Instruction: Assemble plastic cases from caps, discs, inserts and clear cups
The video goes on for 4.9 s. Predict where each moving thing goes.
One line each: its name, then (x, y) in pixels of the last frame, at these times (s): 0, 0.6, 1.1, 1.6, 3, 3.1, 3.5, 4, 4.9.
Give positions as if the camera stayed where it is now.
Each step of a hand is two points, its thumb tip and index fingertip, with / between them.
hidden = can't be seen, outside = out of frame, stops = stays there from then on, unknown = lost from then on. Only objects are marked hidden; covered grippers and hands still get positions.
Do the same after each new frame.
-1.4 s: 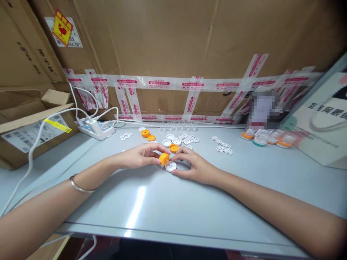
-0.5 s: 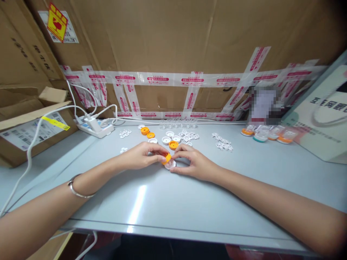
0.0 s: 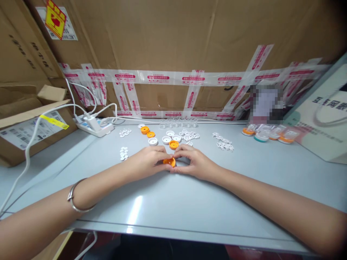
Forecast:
orange plastic cap: (170, 162) (169, 159) (171, 148) (170, 150) (169, 149) (169, 150) (168, 151) (169, 148) (166, 155)
white round base disc: hidden hidden (176, 150) (175, 150) (174, 148) (174, 148) (173, 150) (173, 147) (171, 157)
left hand: (172, 167)/(175, 163) (172, 166)/(174, 161) (172, 155)/(174, 144) (173, 158)/(169, 150) (174, 157)/(168, 153) (174, 157)/(167, 154) (172, 158)/(167, 154) (174, 154)/(167, 154) (169, 161)/(172, 156)
right hand: (171, 171)/(170, 162) (172, 167)/(173, 158) (179, 147)/(174, 147) (177, 148)/(174, 150) (177, 150)/(175, 151) (177, 151)/(175, 152) (176, 152)/(174, 152) (178, 149)/(176, 149) (175, 158)/(172, 160)

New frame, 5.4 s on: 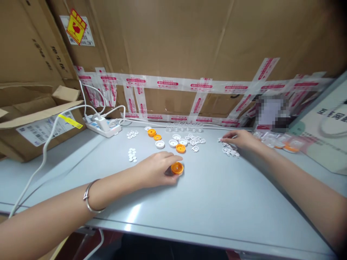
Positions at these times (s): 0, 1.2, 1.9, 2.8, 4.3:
white stem insert: (221, 140) (194, 134) (174, 139) (182, 156) (180, 156)
white slotted insert cover: hidden hidden (203, 139) (184, 155) (181, 156)
left hand: (176, 175)/(184, 163) (182, 155)/(185, 137) (174, 146)/(176, 132) (182, 164)/(190, 151) (182, 161)/(186, 149)
right hand: (220, 141)/(224, 141) (197, 132)/(193, 134) (199, 140)/(200, 139) (184, 155)/(181, 155) (182, 154)/(178, 152)

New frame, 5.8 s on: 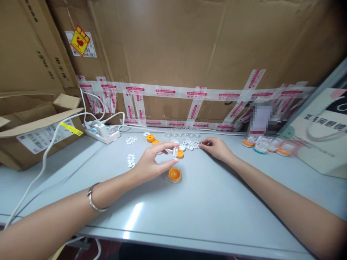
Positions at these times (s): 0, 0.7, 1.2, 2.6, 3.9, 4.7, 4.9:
white stem insert: (176, 152) (181, 162) (179, 161) (178, 162) (181, 165) (175, 170) (175, 171)
white slotted insert cover: (198, 145) (184, 159) (181, 160) (179, 161) (181, 164) hidden hidden
left hand: (176, 161)/(179, 146) (180, 169)/(186, 157) (179, 166)/(184, 154) (177, 166)/(183, 157) (182, 168)/(186, 155) (176, 182)/(172, 172) (176, 183)/(172, 173)
right hand: (199, 145)/(200, 146) (182, 160)/(181, 161) (184, 159)/(180, 157) (181, 163)/(178, 162) (180, 159)/(178, 161) (176, 172)/(172, 170) (176, 173)/(172, 171)

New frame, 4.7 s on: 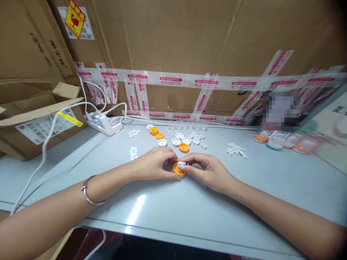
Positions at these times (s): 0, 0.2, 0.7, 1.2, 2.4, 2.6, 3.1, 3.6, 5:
orange plastic cap: (178, 170) (178, 170) (179, 170) (177, 157) (182, 158) (182, 158) (179, 156) (184, 154) (189, 173)
white round base disc: hidden hidden hidden hidden hidden hidden hidden (185, 160) (189, 179)
white stem insert: (181, 166) (180, 167) (181, 166) (178, 151) (185, 151) (185, 151) (184, 151) (186, 147) (188, 163)
clear plastic cup: (204, 129) (204, 129) (204, 129) (208, 126) (187, 147) (186, 148) (185, 149) (186, 143) (189, 160)
left hand: (182, 178)/(177, 168) (182, 179)/(177, 168) (185, 182)/(179, 168) (181, 165)/(181, 155) (184, 167)/(184, 151) (184, 167)/(183, 151) (183, 163)/(180, 149) (186, 158)/(182, 141) (185, 181)/(195, 150)
right hand: (182, 168)/(177, 165) (182, 169)/(177, 167) (182, 169)/(178, 169) (206, 127)/(208, 120) (188, 155)/(182, 143) (188, 155)/(181, 143) (182, 156)/(185, 150) (189, 161)/(184, 136) (189, 178)/(188, 152)

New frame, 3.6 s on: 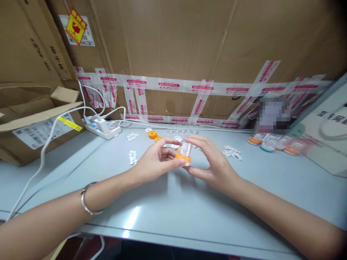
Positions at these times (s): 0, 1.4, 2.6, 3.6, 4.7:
orange plastic cap: (183, 158) (188, 176) (182, 160) (182, 165) (162, 145)
white round base disc: (184, 163) (188, 182) (179, 160) (178, 165) hidden
white stem insert: (185, 151) (187, 166) (189, 157) (191, 165) (169, 148)
clear plastic cup: (185, 148) (188, 164) (190, 156) (192, 164) (168, 147)
left hand: (185, 162)/(181, 145) (185, 184)/(194, 154) (184, 167)/(189, 156) (187, 171)/(191, 171) (162, 137)/(161, 149)
right hand: (187, 165)/(183, 141) (188, 181)/(187, 156) (190, 160)/(190, 152) (191, 173)/(187, 165) (164, 153)/(167, 151)

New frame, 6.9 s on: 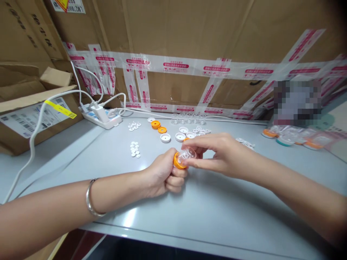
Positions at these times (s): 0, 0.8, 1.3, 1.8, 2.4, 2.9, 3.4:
orange plastic cap: (179, 162) (196, 151) (195, 145) (190, 153) (189, 150) (188, 154) (188, 156)
white round base disc: hidden (195, 155) (196, 150) (193, 152) (190, 155) (190, 159) (191, 162)
white stem insert: (185, 156) (195, 141) (190, 135) (184, 144) (187, 140) (186, 145) (185, 148)
clear plastic cup: (188, 154) (195, 139) (190, 135) (183, 143) (187, 138) (187, 143) (185, 146)
left hand: (183, 157)/(177, 164) (192, 137)/(206, 149) (192, 141)/(198, 130) (187, 149)/(180, 146) (186, 134)/(194, 129) (188, 141)/(199, 135) (187, 147)/(196, 140)
right hand: (186, 161)/(181, 154) (206, 116)/(197, 129) (198, 141)/(191, 140) (192, 153)/(186, 144) (194, 145)/(184, 147) (193, 149)/(185, 152) (191, 153)/(185, 152)

